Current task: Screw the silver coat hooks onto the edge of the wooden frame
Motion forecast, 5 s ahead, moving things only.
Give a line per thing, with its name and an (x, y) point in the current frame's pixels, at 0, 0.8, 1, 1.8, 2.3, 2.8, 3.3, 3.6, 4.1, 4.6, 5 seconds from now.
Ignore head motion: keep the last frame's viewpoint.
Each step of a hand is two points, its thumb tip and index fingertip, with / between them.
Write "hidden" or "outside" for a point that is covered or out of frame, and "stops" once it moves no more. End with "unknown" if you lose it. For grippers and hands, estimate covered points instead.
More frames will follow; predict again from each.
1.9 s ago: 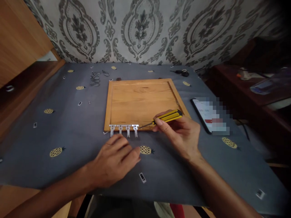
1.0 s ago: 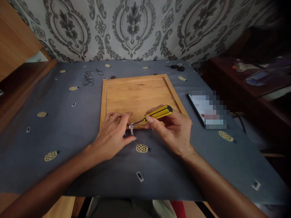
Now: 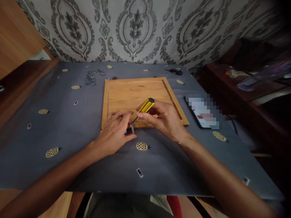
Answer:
yellow and black screwdriver: (144, 110) (143, 113) (143, 113) (162, 103) (146, 111) (142, 112) (135, 112) (146, 114) (141, 115) (135, 117) (136, 112)

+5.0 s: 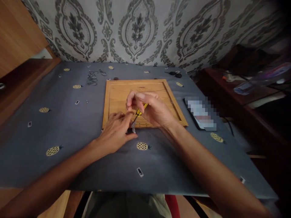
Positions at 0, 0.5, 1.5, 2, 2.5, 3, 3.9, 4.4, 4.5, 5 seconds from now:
yellow and black screwdriver: (140, 111) (142, 109) (133, 114) (140, 108) (137, 116) (147, 114) (139, 118) (127, 115) (127, 115) (149, 112)
right hand: (136, 94)/(144, 114) (146, 82)/(144, 112) (121, 98)/(138, 117) (137, 87)/(133, 95) (133, 86)/(133, 97) (158, 75)/(152, 91) (144, 88)/(141, 98) (121, 102)/(120, 113) (121, 102)/(120, 113) (157, 75)/(152, 90)

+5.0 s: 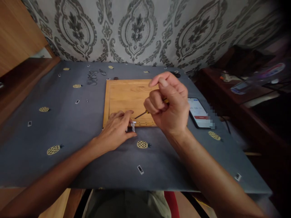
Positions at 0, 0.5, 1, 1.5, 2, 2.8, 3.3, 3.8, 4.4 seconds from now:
yellow and black screwdriver: (150, 110) (146, 116) (143, 114) (141, 110) (142, 107) (152, 105) (150, 114) (144, 114) (150, 116)
left hand: (134, 133)/(134, 115) (134, 133)/(134, 116) (135, 134)/(134, 117) (135, 133)/(133, 116) (134, 133)/(132, 122) (134, 133)/(134, 116) (134, 132)/(134, 117) (135, 133)/(133, 121) (134, 133)/(135, 116)
right hand: (158, 74)/(153, 89) (150, 88)/(148, 98) (146, 86)/(143, 96) (140, 86)/(135, 109) (144, 81)/(145, 111) (180, 56)/(164, 104) (171, 78)/(160, 113) (155, 84)/(151, 115) (164, 85)/(159, 115)

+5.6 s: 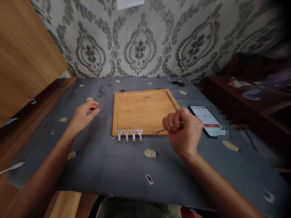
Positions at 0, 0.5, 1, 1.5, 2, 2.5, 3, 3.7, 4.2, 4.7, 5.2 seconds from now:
yellow and black screwdriver: (175, 127) (180, 129) (186, 130) (183, 129) (177, 141) (179, 139) (158, 148) (174, 139) (177, 135) (190, 131) (174, 149)
small silver screw: hidden hidden (102, 110) (100, 109) (110, 109) (165, 119) (166, 127) (178, 127) (172, 125) (184, 117) (182, 118)
left hand: (100, 110)/(99, 106) (96, 104)/(94, 101) (101, 111)/(99, 112) (98, 107)/(96, 110) (107, 109)/(103, 110) (148, 118)/(143, 118) (150, 127)/(144, 127) (164, 123)/(162, 119) (165, 122)/(161, 115) (168, 121)/(162, 114) (165, 156)/(165, 150)
right hand: (181, 107)/(180, 130) (189, 113)/(183, 135) (193, 114)/(184, 136) (191, 113)/(184, 135) (177, 131)/(177, 149) (169, 134)/(170, 139) (148, 140)/(144, 131) (159, 128)/(157, 128) (158, 127)/(157, 128) (173, 117)/(175, 121) (177, 117)/(181, 120)

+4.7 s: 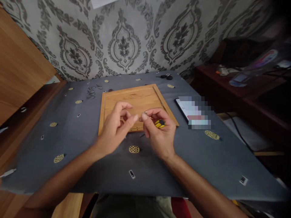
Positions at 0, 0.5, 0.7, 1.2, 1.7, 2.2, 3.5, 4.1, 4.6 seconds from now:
yellow and black screwdriver: (157, 125) (145, 143) (130, 146) (84, 103) (85, 107) (89, 109) (89, 110) (128, 136) (112, 135)
small silver screw: (144, 113) (142, 113) (135, 117) (125, 127) (124, 128) (123, 128) (122, 129) hidden hidden
left hand: (137, 117)/(134, 111) (142, 151)/(142, 145) (126, 153)/(128, 151) (89, 107)/(89, 108) (89, 111)/(90, 111) (92, 113)/(93, 114) (91, 115)/(93, 114) (123, 143)/(126, 137) (115, 140)/(116, 141)
right hand: (142, 114)/(145, 116) (142, 113)/(148, 115) (135, 116)/(141, 113) (125, 126)/(126, 127) (126, 130)/(124, 131) (128, 131)/(123, 131) (128, 130)/(124, 126) (127, 131)/(125, 127) (128, 136)/(128, 135)

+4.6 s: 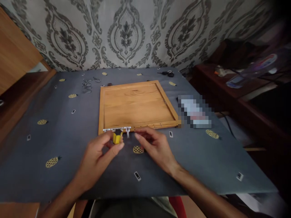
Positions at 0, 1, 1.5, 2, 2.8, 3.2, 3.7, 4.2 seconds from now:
yellow and black screwdriver: (118, 137) (115, 113) (118, 116) (121, 115) (127, 114) (132, 115) (134, 114) (136, 113)
left hand: (123, 143)/(123, 144) (120, 116)/(120, 112) (123, 120)/(124, 117) (126, 119)/(126, 113) (124, 111)/(123, 97) (127, 111)/(132, 102) (131, 112)/(138, 104) (131, 112)/(140, 103)
right hand: (135, 137)/(134, 135) (127, 138)/(130, 144) (128, 139)/(130, 143) (127, 139)/(129, 142) stops

